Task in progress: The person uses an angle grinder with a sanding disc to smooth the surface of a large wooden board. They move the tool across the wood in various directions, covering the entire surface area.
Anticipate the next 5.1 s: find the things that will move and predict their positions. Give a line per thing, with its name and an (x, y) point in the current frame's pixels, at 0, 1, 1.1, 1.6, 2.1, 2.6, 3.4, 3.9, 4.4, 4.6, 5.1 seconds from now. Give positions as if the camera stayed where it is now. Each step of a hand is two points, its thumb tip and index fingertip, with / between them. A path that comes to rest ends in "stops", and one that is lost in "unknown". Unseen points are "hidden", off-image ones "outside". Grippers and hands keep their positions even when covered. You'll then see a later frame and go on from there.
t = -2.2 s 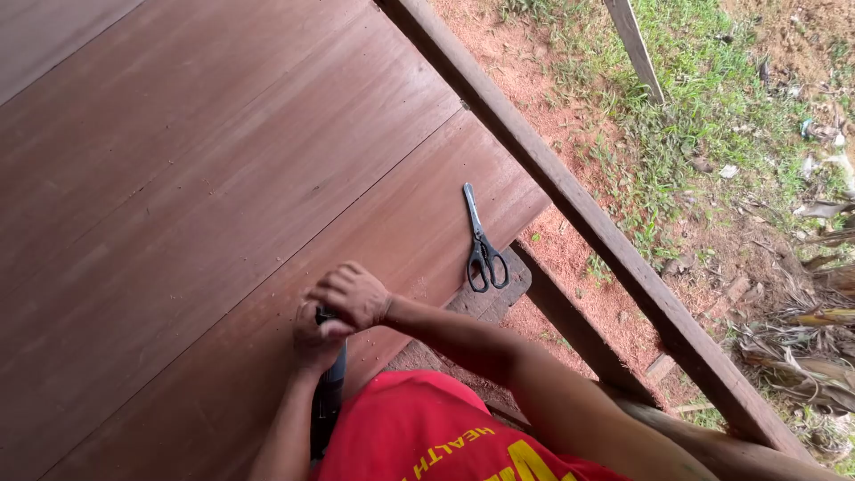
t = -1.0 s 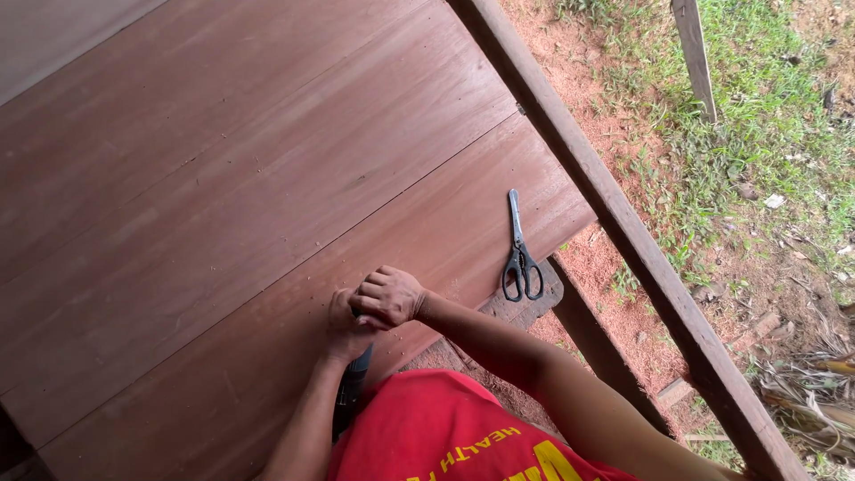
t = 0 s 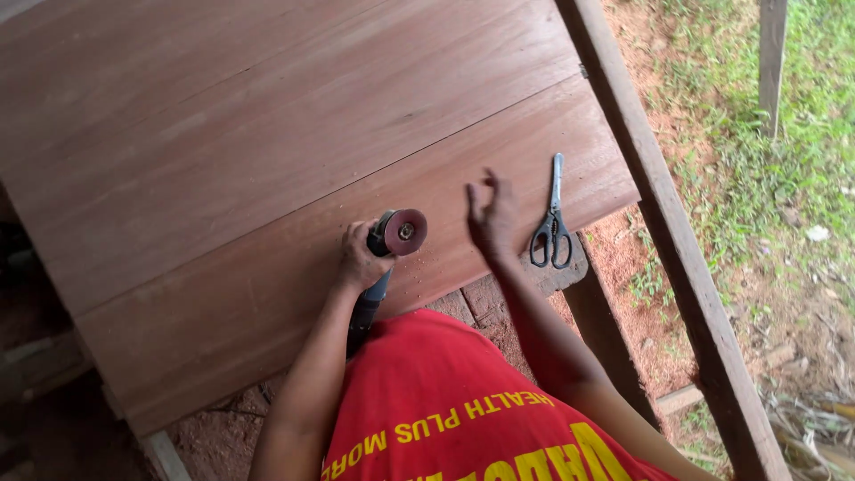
blue angle grinder with sanding disc: (379, 267) (371, 223) (373, 225) (367, 209) (367, 209) (367, 209) (367, 209) (367, 209) (367, 209) (367, 209) (355, 250)
black-handled scissors: (553, 216) (553, 216) (553, 216) (553, 216) (533, 158) outside outside hidden hidden hidden hidden
left hand: (398, 254)/(376, 220) (382, 276)/(341, 247) (377, 284)/(337, 257) (319, 335)/(277, 333) (333, 304)/(298, 297) (375, 315)/(340, 288) outside outside (340, 333)/(324, 307) (385, 297)/(357, 262) (373, 295)/(331, 274)
right hand: (469, 185)/(487, 167) (517, 153)/(553, 129) (520, 118)/(555, 89) (510, 100)/(525, 73) (529, 185)/(538, 163) (361, 257)/(357, 239) (307, 365)/(305, 347) (322, 374)/(323, 354) (401, 314)/(401, 303) (428, 299)/(425, 292) (428, 287)/(424, 282)

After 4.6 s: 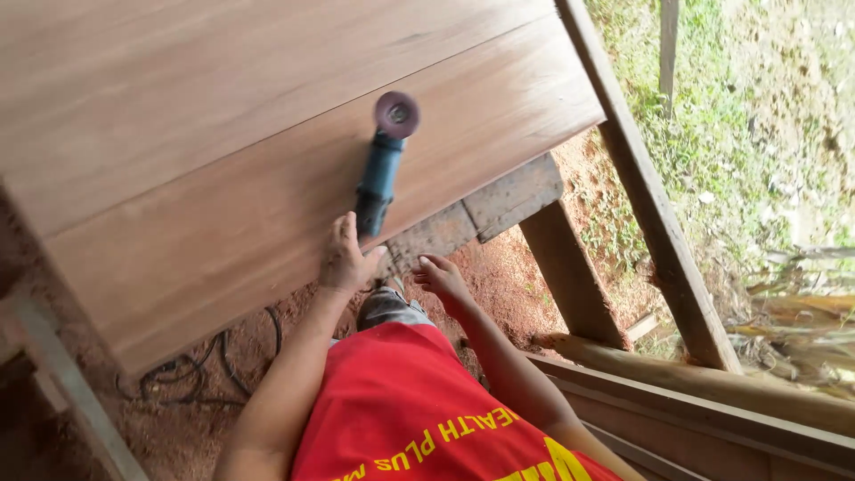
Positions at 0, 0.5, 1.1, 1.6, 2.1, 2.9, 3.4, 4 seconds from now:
blue angle grinder with sanding disc: (382, 166) (347, 203) (459, 216) (521, 218) (581, 171) (597, 156) (583, 162) (533, 175)
left hand: (384, 248)/(355, 210) (367, 251)/(321, 227) (438, 290)/(444, 267) (473, 283)/(483, 283) (458, 299)/(460, 285) (336, 374)/(330, 379) (342, 372)/(335, 375) (328, 371)/(323, 374)
right hand: (423, 257)/(417, 253) (423, 244)/(415, 243) (473, 203)/(440, 203) (553, 217)/(513, 185) (605, 162)/(574, 145) (583, 157)/(600, 140) (568, 163)/(585, 145) (518, 184)/(539, 159)

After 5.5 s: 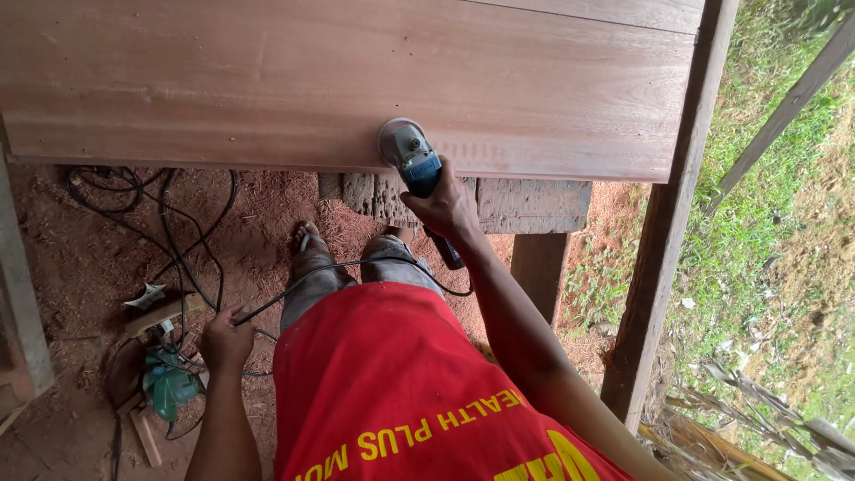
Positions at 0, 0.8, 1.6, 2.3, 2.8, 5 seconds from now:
blue angle grinder with sanding disc: (423, 179) (475, 190) (608, 213) (479, 166) (317, 138) outside
left hand: (247, 311)/(240, 305) (280, 264)/(273, 254) (310, 277)/(309, 278) (438, 287)/(437, 227) (327, 263)/(304, 215) outside
right hand: (407, 198)/(435, 159) (453, 207)/(486, 174) (601, 203)/(606, 198) (497, 135)/(458, 138) (321, 103)/(309, 118) (399, 182)/(414, 161)

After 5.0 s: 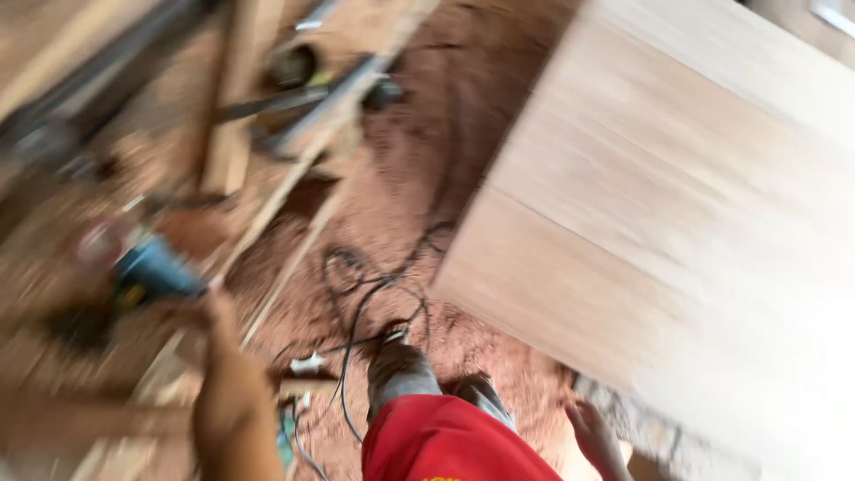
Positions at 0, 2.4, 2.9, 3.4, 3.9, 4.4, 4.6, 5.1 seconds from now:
blue angle grinder with sanding disc: (154, 265) hidden hidden hidden hidden hidden hidden (195, 256)
large wooden board: (668, 227) (712, 288) (716, 289) (694, 304) (704, 317) (723, 336) (696, 294) (696, 294)
right hand: (567, 415)/(575, 406) outside outside (626, 471)/(603, 480) (586, 432)/(558, 427) (581, 434)/(545, 432) (579, 450)/(554, 451) (591, 401)/(581, 398)

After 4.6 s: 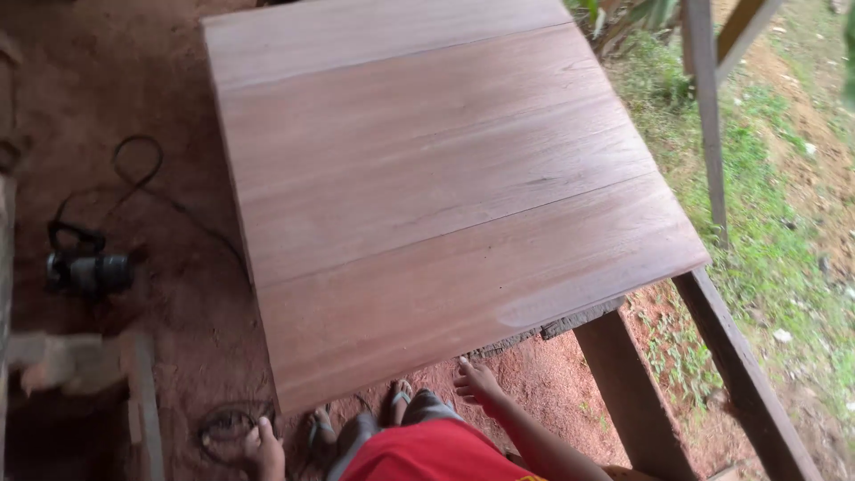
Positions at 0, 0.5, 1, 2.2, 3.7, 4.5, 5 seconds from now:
blue angle grinder with sanding disc: hidden outside outside (451, 425) outside (847, 331) (823, 310)
left hand: (265, 403)/(266, 419) outside outside outside/(459, 475) (444, 456)/(435, 447) (493, 404)/(479, 400) (499, 399)/(485, 400)
right hand: (464, 355)/(457, 370) (427, 325)/(426, 325) (473, 358)/(477, 354) (460, 434)/(440, 410) (836, 347)/(844, 340) (796, 339)/(807, 333) (774, 321)/(789, 312)

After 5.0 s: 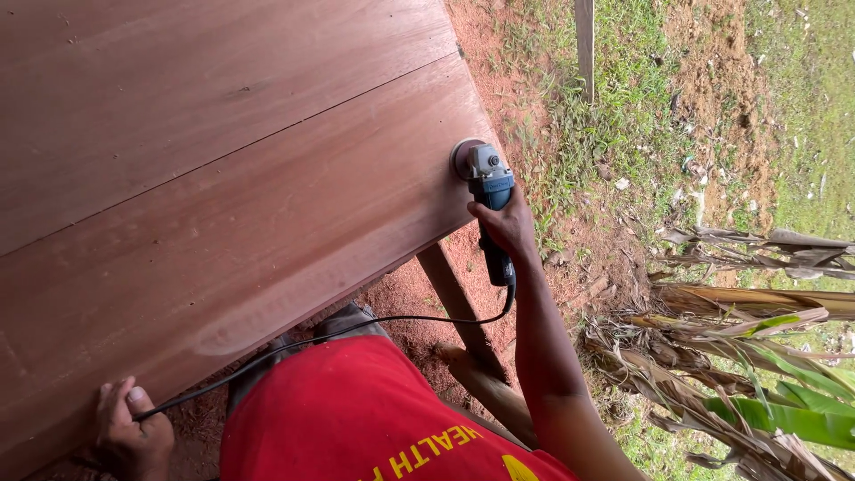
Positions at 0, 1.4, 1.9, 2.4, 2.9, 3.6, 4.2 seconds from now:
blue angle grinder with sanding disc: (493, 200) (252, 259) (191, 267) (309, 208) (383, 183) (467, 168) (528, 157)
left hand: (132, 387)/(133, 382) (138, 369)/(133, 357) (134, 373)/(132, 363) (137, 375)/(134, 364) (147, 376)/(140, 369) (152, 379)/(144, 376) (155, 379)/(146, 377)
right hand: (473, 205)/(499, 187) (245, 286)/(253, 231) (192, 295)/(200, 242) (295, 233)/(315, 185) (364, 204)/(388, 165) (445, 177)/(470, 158) (507, 151)/(525, 137)

